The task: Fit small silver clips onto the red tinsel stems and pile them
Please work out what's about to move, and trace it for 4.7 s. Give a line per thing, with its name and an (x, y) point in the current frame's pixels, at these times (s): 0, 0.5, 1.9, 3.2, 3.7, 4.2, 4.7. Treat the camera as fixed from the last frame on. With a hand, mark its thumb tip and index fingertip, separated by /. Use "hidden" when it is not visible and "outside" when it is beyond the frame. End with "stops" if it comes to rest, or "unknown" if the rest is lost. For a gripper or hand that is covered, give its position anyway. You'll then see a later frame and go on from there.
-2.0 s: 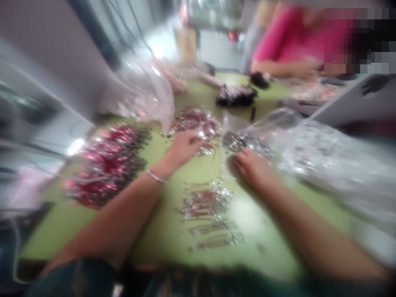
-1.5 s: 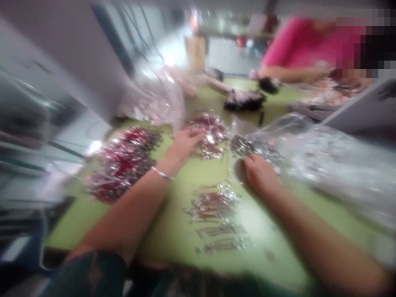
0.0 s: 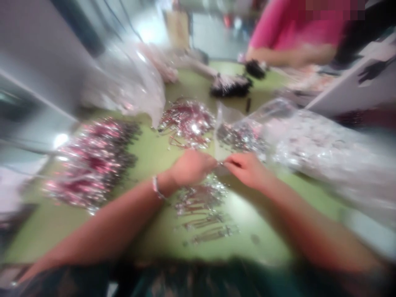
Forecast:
red tinsel stem: (209, 164) (209, 163) (207, 157) (195, 179) stops
small silver clip: (222, 163) (221, 162) (219, 155) hidden hidden hidden hidden
left hand: (210, 167)/(209, 171) (210, 163)/(209, 167) (214, 155)/(209, 165) (186, 148)/(190, 154) (200, 142)/(201, 148) (191, 124)/(191, 126) (190, 126)/(195, 126)
right hand: (226, 164)/(225, 170) (224, 164)/(221, 169) (222, 156)/(219, 159) (236, 152)/(237, 156) (235, 150)/(235, 154) (231, 152)/(232, 153) (232, 152)/(231, 152)

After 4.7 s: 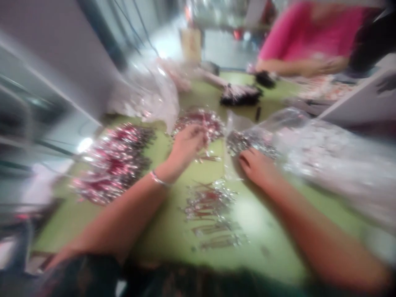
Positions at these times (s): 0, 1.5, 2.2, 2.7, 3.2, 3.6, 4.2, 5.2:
red tinsel stem: (200, 134) (219, 166) (207, 185) hidden hidden hidden hidden hidden
small silver clip: (241, 155) (231, 166) hidden hidden hidden hidden hidden hidden
red tinsel stem: hidden hidden (215, 158) (213, 151) (218, 157) (218, 162) (215, 179) hidden
small silver clip: hidden hidden hidden (237, 157) (231, 157) (230, 163) hidden hidden
left hand: (202, 133)/(207, 133) (223, 168)/(225, 169) (216, 159)/(216, 159) (216, 153)/(215, 156) (226, 159)/(224, 164) (225, 161)/(221, 168) (220, 179)/(212, 185) (225, 162)/(215, 170)
right hand: (242, 159)/(240, 159) (235, 169)/(232, 173) (238, 156)/(234, 156) (238, 161)/(236, 161) (236, 161)/(231, 159) (235, 165)/(230, 167) (240, 157)/(236, 161) (241, 159)/(239, 161)

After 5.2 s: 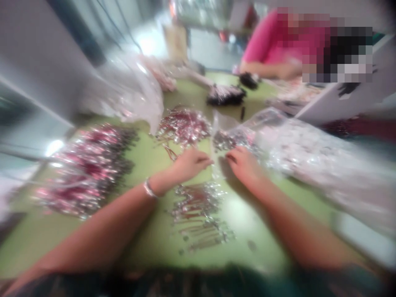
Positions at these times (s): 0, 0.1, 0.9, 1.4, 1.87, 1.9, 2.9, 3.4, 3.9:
small silver clip: (226, 155) (225, 153) (217, 167) hidden hidden hidden hidden hidden hidden
red tinsel stem: hidden hidden hidden hidden (199, 154) (200, 153) (206, 160) (207, 169) hidden
small silver clip: hidden hidden hidden hidden (227, 154) (228, 152) (221, 157) (218, 168) hidden
left hand: (212, 162)/(202, 170) (213, 162)/(205, 171) (206, 170)/(205, 174) (205, 164)/(201, 166) (202, 154)/(200, 158) (201, 153)/(200, 156) (212, 161)/(212, 168) (210, 176)/(209, 176) (203, 162)/(200, 167)
right hand: (227, 158)/(225, 160) (226, 156)/(224, 157) (220, 168)/(218, 173) (223, 168)/(230, 180) (227, 157)/(226, 160) (228, 157)/(226, 160) (223, 160)/(219, 160) (219, 170)/(222, 179) (244, 153)/(245, 162)

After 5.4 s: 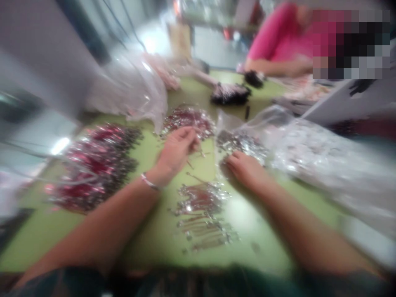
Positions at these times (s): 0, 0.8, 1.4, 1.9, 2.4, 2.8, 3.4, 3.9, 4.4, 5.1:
red tinsel stem: (199, 144) (209, 163) (205, 182) hidden hidden hidden hidden hidden hidden hidden
red tinsel stem: hidden hidden hidden hidden (188, 137) (198, 138) (206, 157) (211, 166) (204, 178) hidden
small silver clip: hidden hidden hidden (227, 159) (226, 153) (222, 162) (224, 158) (222, 166) (218, 178) hidden
left hand: (199, 133)/(201, 135) (215, 163)/(216, 167) (209, 157)/(207, 159) (207, 159)/(205, 162) (193, 131)/(191, 135) (198, 132)/(193, 137) (213, 155)/(214, 162) (214, 168)/(216, 170) (204, 163)/(209, 156) (201, 142)/(201, 143)

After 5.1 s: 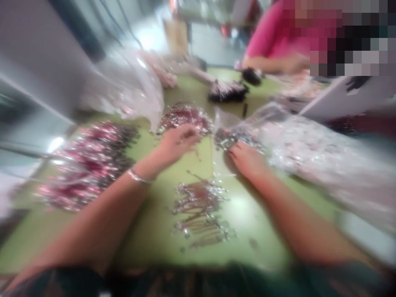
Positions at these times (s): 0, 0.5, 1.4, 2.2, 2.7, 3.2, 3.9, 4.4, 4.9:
red tinsel stem: (197, 147) (204, 153) (205, 180) hidden hidden hidden hidden hidden hidden
small silver clip: (228, 149) (225, 150) (216, 177) hidden hidden hidden hidden hidden hidden
red tinsel stem: hidden hidden hidden hidden hidden (198, 153) (207, 158) stops
small silver clip: hidden hidden hidden (235, 146) (232, 149) (226, 152) (222, 155) (220, 157) (220, 159)
left hand: (198, 140)/(198, 141) (213, 155)/(211, 159) (203, 148)/(201, 153) (195, 141)/(198, 141) (185, 141)/(182, 142) (197, 150)/(196, 156) (213, 157)/(211, 167) stops
right hand: (231, 152)/(230, 154) (228, 154)/(224, 155) (220, 173)/(222, 180) (234, 151)/(233, 153) (233, 153)/(230, 154) (229, 155)/(223, 158) (225, 157)/(221, 159) (223, 159)/(220, 162) (222, 159)/(221, 164)

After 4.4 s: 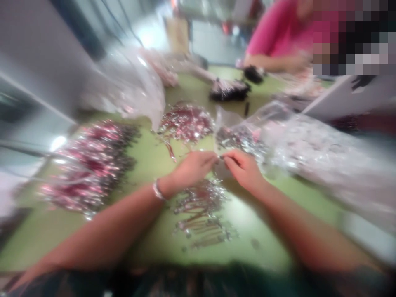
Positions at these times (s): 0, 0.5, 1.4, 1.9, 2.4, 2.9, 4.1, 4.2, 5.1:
red tinsel stem: (209, 159) (209, 160) (210, 168) (211, 169) (210, 169) (208, 160) (210, 166) (209, 167) (200, 177)
small silver clip: (222, 157) (222, 159) (221, 168) (221, 169) (220, 169) (227, 150) (221, 165) (220, 165) hidden
left hand: (215, 160)/(213, 169) (216, 159)/(213, 168) (211, 168)/(209, 172) (209, 171)/(208, 172) (209, 172)/(209, 173) (214, 157)/(209, 169) (215, 164)/(208, 168) (214, 157)/(204, 163) (202, 153)/(200, 158)
right hand: (225, 158)/(222, 162) (224, 158)/(223, 163) (224, 168)/(229, 177) (225, 170)/(231, 180) (224, 171)/(231, 182) (231, 155)/(227, 152) (223, 165)/(223, 170) (222, 166)/(223, 173) (237, 152)/(235, 155)

